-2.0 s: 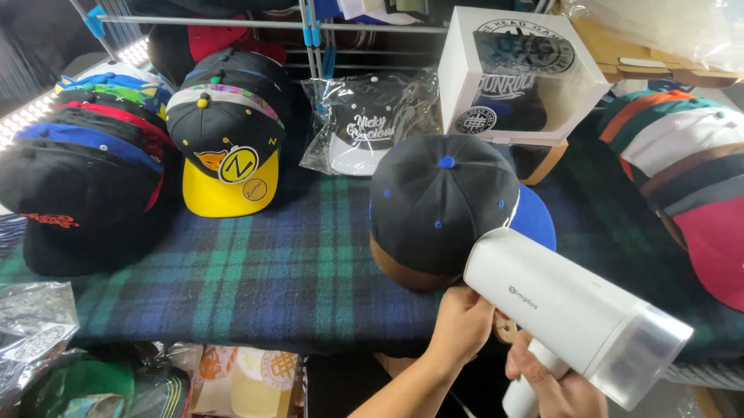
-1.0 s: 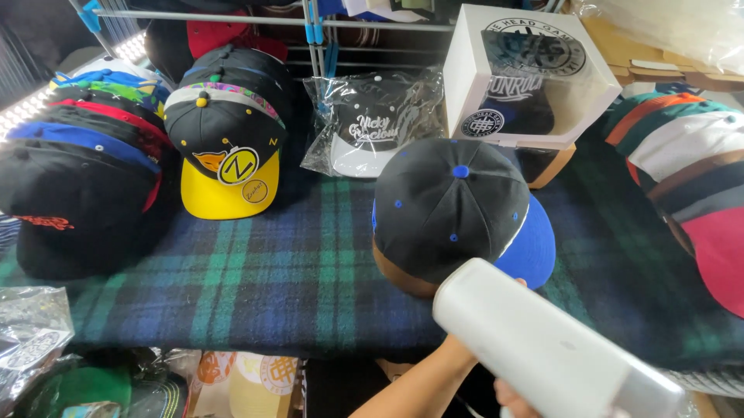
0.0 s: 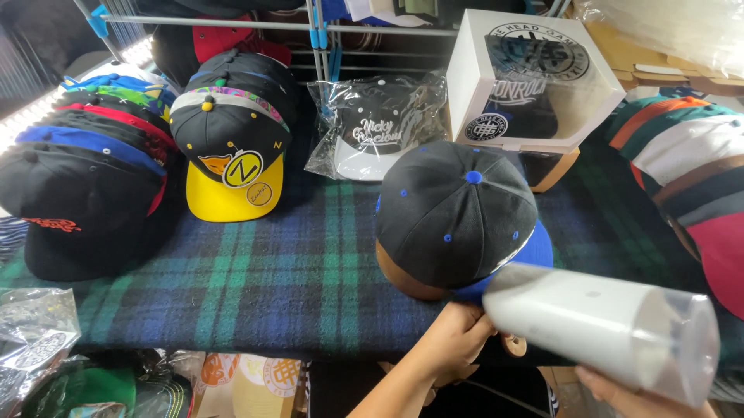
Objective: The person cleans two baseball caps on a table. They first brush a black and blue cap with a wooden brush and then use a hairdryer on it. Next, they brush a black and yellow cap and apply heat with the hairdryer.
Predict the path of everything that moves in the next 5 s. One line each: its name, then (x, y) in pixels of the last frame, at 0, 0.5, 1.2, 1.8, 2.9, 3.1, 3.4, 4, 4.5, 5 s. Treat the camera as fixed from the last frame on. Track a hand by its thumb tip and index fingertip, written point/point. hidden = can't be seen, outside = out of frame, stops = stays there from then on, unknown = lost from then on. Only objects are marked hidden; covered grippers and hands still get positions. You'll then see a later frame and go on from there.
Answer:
black cap with blue brim and XAVIER lettering: (460, 222) (459, 220) (456, 237) (445, 241) (453, 244) (455, 244) (458, 242) (448, 245) stops
white hairdryer-style handheld steamer: (599, 329) (576, 317) (634, 297) (606, 293) (556, 221) (553, 227) stops
wooden brush: (514, 344) (514, 344) (514, 344) (514, 344) (514, 344) (514, 344) (514, 344) (519, 318) (523, 297) (546, 292)
left hand: (502, 314)/(503, 337) (483, 336)/(493, 335) (454, 311)/(457, 327) (373, 271)/(382, 288) (382, 200)/(387, 168) (386, 206)/(391, 171) (386, 208)/(389, 171) (371, 248)/(370, 225) (412, 308)/(432, 278) (417, 310)/(430, 290)
right hand: (584, 374)/(613, 348) (588, 366)/(594, 324) (618, 337)/(642, 303) (595, 336)/(602, 356) (534, 229)/(540, 263) (570, 237)/(569, 240) (539, 207)/(518, 169) (515, 306)/(504, 286) (511, 342)/(517, 290) (571, 329)/(556, 291)

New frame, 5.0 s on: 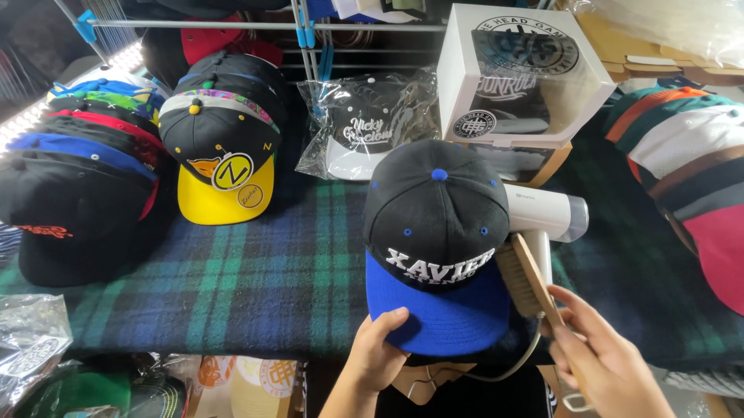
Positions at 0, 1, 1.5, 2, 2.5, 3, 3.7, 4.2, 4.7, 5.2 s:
black cap with blue brim and XAVIER lettering: (437, 244) (433, 234) (436, 243) (435, 238) (432, 240) (436, 234) (433, 260) (425, 252) (429, 246) (429, 248)
wooden brush: (537, 290) (372, 262) (510, 305) (534, 279) (414, 335) (378, 249) (364, 211) (398, 184) (473, 151) (485, 214)
left hand: (404, 310)/(419, 290) (363, 310)/(404, 282) (326, 310)/(392, 284) (356, 293)/(392, 283) (332, 302)/(394, 284) (341, 273)/(381, 275) (354, 284)/(395, 267) (354, 287)/(388, 258) (368, 290)/(394, 268) (373, 292)/(389, 277)
right hand: (559, 329)/(545, 290) (389, 306)/(375, 258) (539, 339)/(520, 309) (548, 321)/(549, 280) (456, 372)/(426, 344) (439, 271)/(390, 257) (380, 204)/(366, 215) (452, 178)/(407, 179) (512, 171)/(495, 141) (535, 242)/(514, 215)

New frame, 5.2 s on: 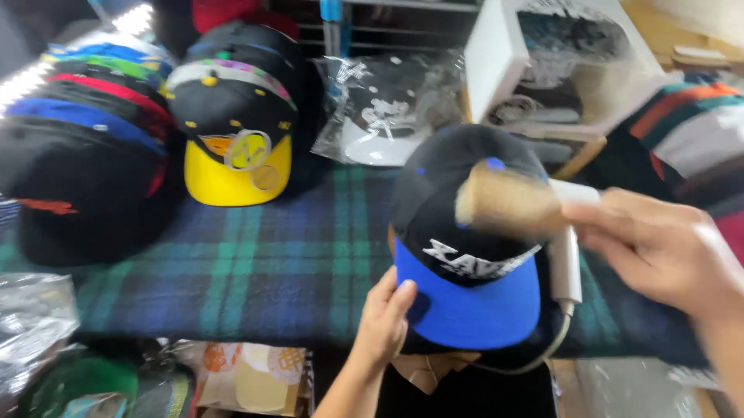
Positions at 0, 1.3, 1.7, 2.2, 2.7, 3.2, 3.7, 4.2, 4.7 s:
black cap with blue brim and XAVIER lettering: (470, 238) (460, 231) (464, 228) (469, 228) (462, 226) (437, 216) (424, 183) (428, 185) (431, 189)
wooden brush: (521, 204) (556, 232) (508, 300) (536, 285) (559, 204) (554, 213) (553, 192) (536, 131) (569, 270)
left hand: (410, 282)/(424, 267) (405, 288)/(424, 270) (403, 289)/(431, 277) (419, 312)/(429, 304) (425, 312)/(429, 289) (416, 294)/(394, 244) (343, 164)/(343, 166) (358, 144)/(366, 149) (358, 152)/(361, 134)
right hand: (587, 236)/(569, 207) (558, 274)/(558, 232) (552, 346)/(529, 324) (604, 297)/(568, 292) (568, 256)/(563, 221) (563, 265)/(564, 233) (561, 249)/(562, 224) (568, 178)/(556, 156) (608, 308)/(575, 283)

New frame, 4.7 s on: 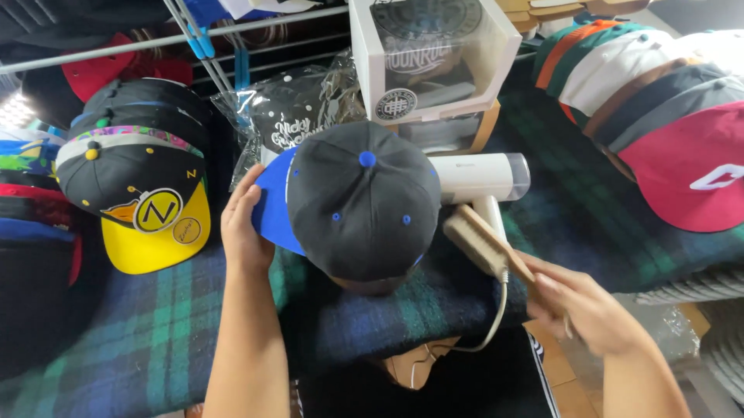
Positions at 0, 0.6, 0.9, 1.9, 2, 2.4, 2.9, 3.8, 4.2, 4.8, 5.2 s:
black cap with blue brim and XAVIER lettering: (352, 200) (362, 234) (356, 228) (382, 235) stops
wooden brush: (491, 247) (461, 265) (464, 256) (490, 310) stops
left hand: (257, 189)/(261, 168) (371, 365)/(388, 344) (284, 287)/(262, 265) (321, 319)/(287, 279) (317, 317)/(287, 282) (267, 246)/(253, 212) (295, 188)/(310, 153) (302, 236)/(299, 207) (302, 242)/(297, 214) stops
right hand: (534, 274)/(505, 256) (464, 273)/(448, 263) (471, 300)/(456, 266) unknown

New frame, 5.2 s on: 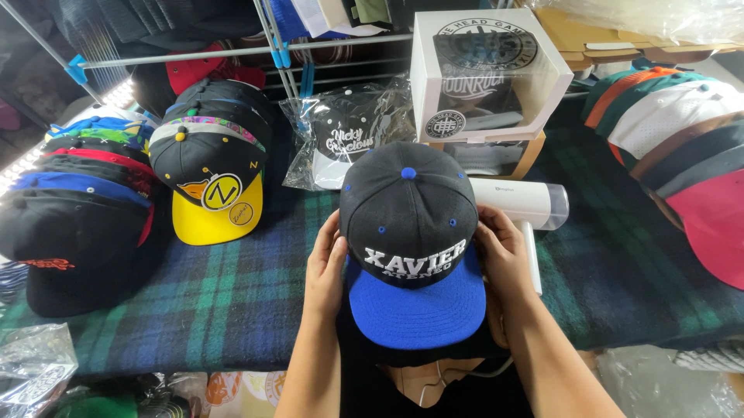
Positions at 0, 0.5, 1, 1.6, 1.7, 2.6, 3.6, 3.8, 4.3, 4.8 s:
black cap with blue brim and XAVIER lettering: (412, 242) (412, 243) (411, 242) (409, 245) (408, 244) (446, 353) (417, 277) (414, 276) (416, 264) (404, 275)
left hand: (340, 240)/(340, 212) (340, 240)/(340, 213) (380, 272)/(345, 209) (343, 262)/(362, 280) (340, 257)/(336, 250) (338, 338)/(347, 310) (354, 269)/(344, 243) (392, 280)/(343, 234) (400, 222)/(378, 185) (353, 268)/(328, 241)
right hand: (475, 221)/(471, 206) (475, 221)/(470, 207) (474, 222)/(468, 204) (467, 244)/(456, 256) (474, 237)/(475, 240) (599, 343)/(558, 316) (484, 242)/(477, 221) (476, 256)/(482, 210) (455, 191)/(439, 165) (459, 245)/(472, 222)

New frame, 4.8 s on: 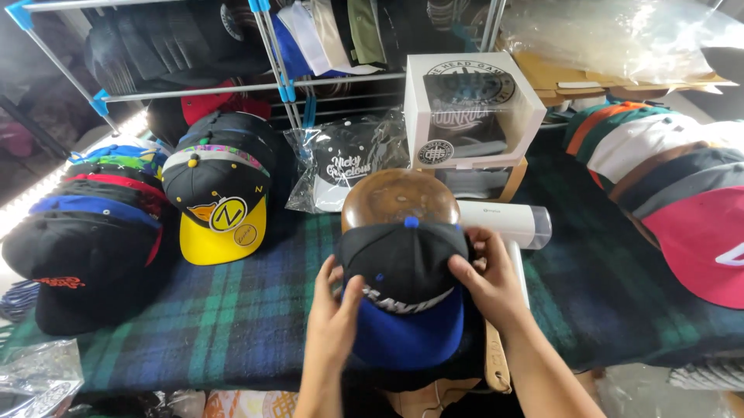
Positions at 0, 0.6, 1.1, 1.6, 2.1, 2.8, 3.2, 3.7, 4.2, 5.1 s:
black cap with blue brim and XAVIER lettering: (403, 288) (407, 342) (410, 282) (410, 280) (410, 270) (411, 276) (454, 346) outside outside (684, 244)
left hand: (356, 281)/(332, 257) (366, 306)/(366, 273) (358, 288)/(344, 261) (357, 288)/(340, 256) (373, 267)/(336, 231) (337, 236)/(351, 208) (387, 294)/(388, 264) (671, 408)/(677, 383) (724, 276)/(697, 274) (695, 314)/(644, 280)
right hand: (453, 259)/(465, 238) (467, 379)/(463, 368) (408, 197)/(411, 188) (504, 224)/(499, 209) (446, 257)/(462, 209) (471, 250)/(466, 220) (550, 294)/(507, 274) outside outside (722, 298)/(731, 277)

